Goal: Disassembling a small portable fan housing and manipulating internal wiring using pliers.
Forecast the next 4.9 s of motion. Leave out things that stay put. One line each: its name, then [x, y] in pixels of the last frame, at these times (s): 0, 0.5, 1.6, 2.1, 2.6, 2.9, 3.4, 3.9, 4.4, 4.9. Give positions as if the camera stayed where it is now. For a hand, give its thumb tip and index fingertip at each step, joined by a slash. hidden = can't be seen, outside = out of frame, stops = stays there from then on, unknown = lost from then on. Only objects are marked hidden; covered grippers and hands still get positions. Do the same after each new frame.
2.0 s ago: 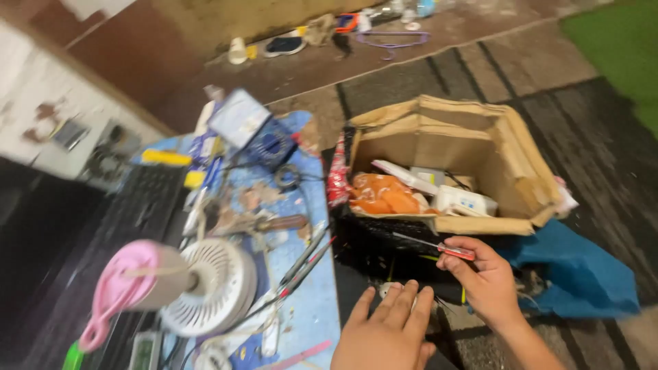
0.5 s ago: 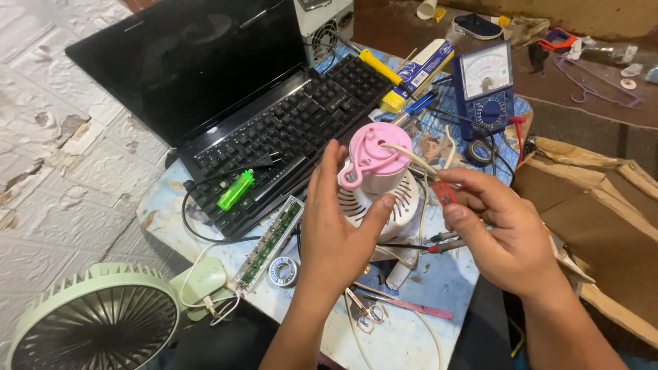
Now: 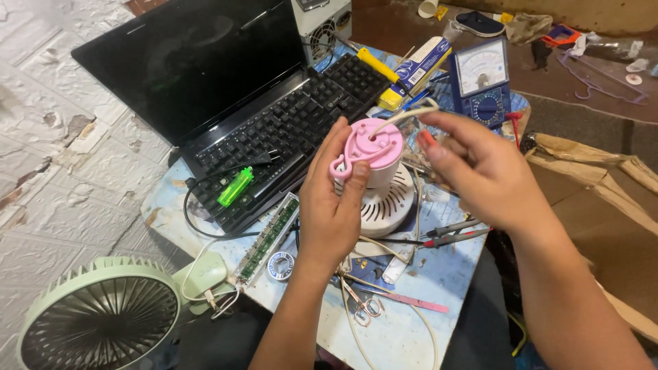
small red-handled screwdriver: [427, 141] [399, 116] [439, 145] [438, 166] [423, 175] [421, 179] [418, 181] [429, 181] hidden hidden
left hand: [363, 164]/[351, 126] [362, 144]/[358, 119] [377, 117]/[381, 117] [360, 187]/[327, 141] [380, 209]/[362, 173] [381, 208]/[369, 185] [384, 209]/[371, 194] [385, 210]/[371, 198] [415, 210]/[408, 200] [408, 203]/[411, 210]
right hand: [432, 152]/[423, 120] [402, 123]/[391, 110] [448, 147]/[434, 122] [434, 177]/[445, 144] [414, 178]/[423, 156] [407, 183]/[418, 160] [407, 182]/[412, 165] [410, 180]/[425, 165] [407, 183]/[416, 170] [409, 188]/[417, 171]

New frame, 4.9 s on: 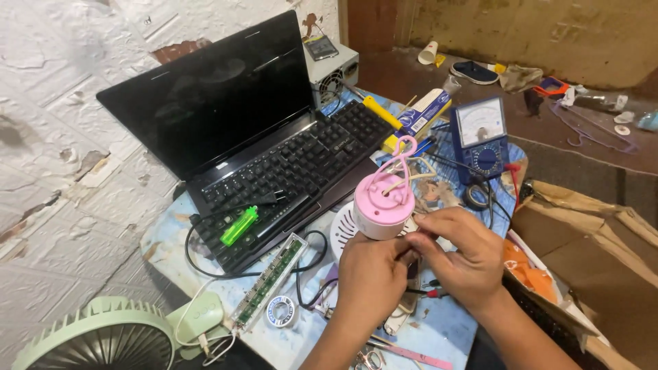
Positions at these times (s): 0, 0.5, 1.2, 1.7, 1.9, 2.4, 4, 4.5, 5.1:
left hand: [409, 251]/[412, 257] [415, 245]/[416, 246] [412, 251]/[411, 249] [411, 248]/[410, 247] [415, 248]/[415, 243] [411, 246]/[409, 245] [242, 338]/[235, 313] [249, 352]/[248, 330] [228, 351]/[233, 339]
right hand: [410, 238]/[419, 222] [416, 236]/[420, 222] [420, 228]/[409, 227] [411, 232]/[416, 220] [415, 227]/[415, 212] [406, 235]/[416, 219] unknown

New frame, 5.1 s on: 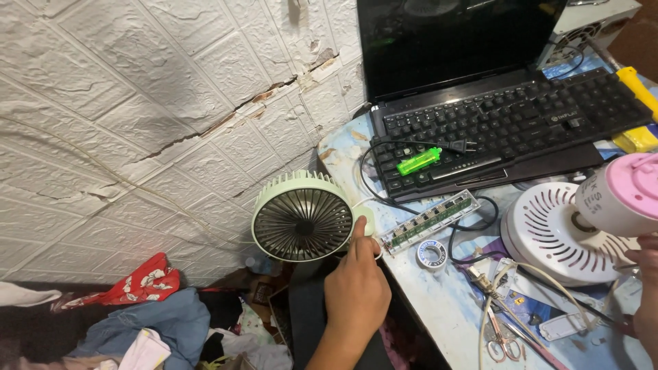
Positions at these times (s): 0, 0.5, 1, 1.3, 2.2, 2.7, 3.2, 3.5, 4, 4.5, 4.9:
pink and white hanging fan: [596, 215] [596, 215] [596, 215] [597, 219] [591, 216] [593, 216] [595, 215] [601, 217] [603, 217] [620, 219] [620, 219]
small red-handled screwdriver: hidden hidden [657, 257] outside outside outside outside outside outside outside [644, 256]
left hand: [366, 265]/[375, 258] [400, 273]/[411, 264] [616, 285]/[625, 256] [611, 271]/[632, 260] [635, 266]/[620, 270] [620, 265]/[641, 259] [622, 263]/[638, 259] [621, 264]/[634, 261] [623, 265]/[631, 262] [584, 256]/[621, 242] [550, 240]/[566, 231]
right hand: [649, 251]/[638, 239] outside outside outside outside outside outside outside outside outside [620, 256]/outside

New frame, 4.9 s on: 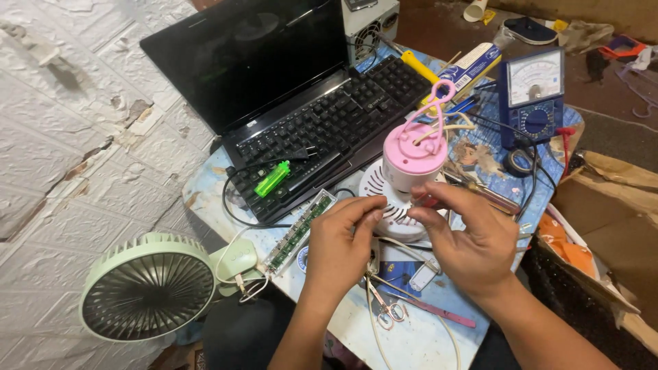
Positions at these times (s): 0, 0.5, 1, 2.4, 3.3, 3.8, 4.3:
small red-handled screwdriver: [422, 205] [402, 207] [407, 207] [409, 207] hidden hidden hidden
left hand: [376, 213]/[386, 200] [386, 223]/[399, 220] [395, 222]/[407, 227] [399, 222]/[404, 222] [406, 218]/[407, 219] [401, 220]/[405, 224] [407, 218]/[403, 218]
right hand: [410, 211]/[426, 186] [383, 207]/[399, 191] [392, 208]/[404, 197] [400, 206]/[408, 198] [401, 202]/[403, 205] [396, 207]/[403, 202] [404, 205]/[409, 195]

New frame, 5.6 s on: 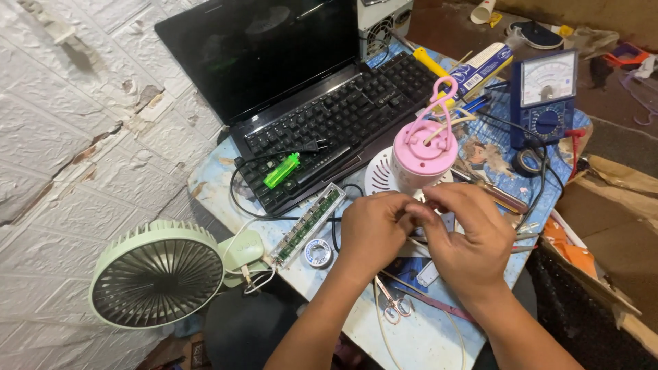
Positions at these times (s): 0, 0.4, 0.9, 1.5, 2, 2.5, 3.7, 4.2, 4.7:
small red-handled screwdriver: hidden [423, 200] [424, 197] [424, 194] [425, 193] [428, 195] [476, 189] [467, 193] [465, 190]
left hand: [415, 213]/[419, 213] [418, 215]/[420, 210] [419, 214]/[424, 211] [415, 211]/[427, 205] [411, 213]/[424, 204] [411, 202]/[416, 189] [413, 186]/[398, 112] [418, 188]/[398, 123] [399, 185]/[375, 137]
right hand: [412, 202]/[425, 190] [417, 198]/[432, 188] [421, 194]/[421, 191] [418, 198]/[426, 181] [424, 196]/[431, 173] [422, 198]/[431, 177] [477, 180]/[494, 169] [454, 193]/[469, 178] [454, 189]/[464, 174]

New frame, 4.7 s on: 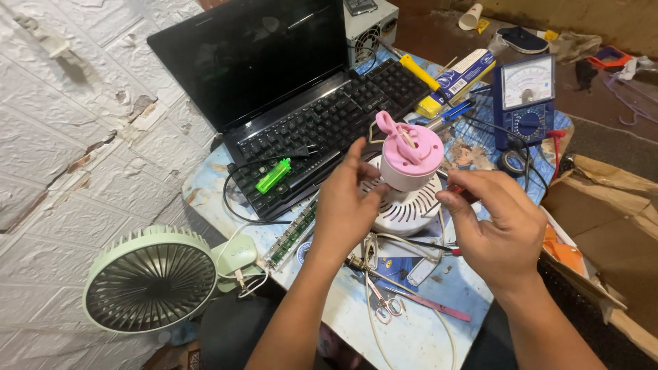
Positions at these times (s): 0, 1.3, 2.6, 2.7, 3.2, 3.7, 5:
left hand: [390, 189]/[365, 142] [426, 215]/[429, 216] [434, 213]/[436, 205] [433, 213]/[436, 204] [431, 213]/[430, 212] stops
right hand: [440, 192]/[449, 177] [424, 197]/[434, 192] [430, 204]/[438, 193] [431, 201]/[439, 190] [428, 202]/[440, 191] [433, 199]/[445, 187] [436, 199]/[436, 187]

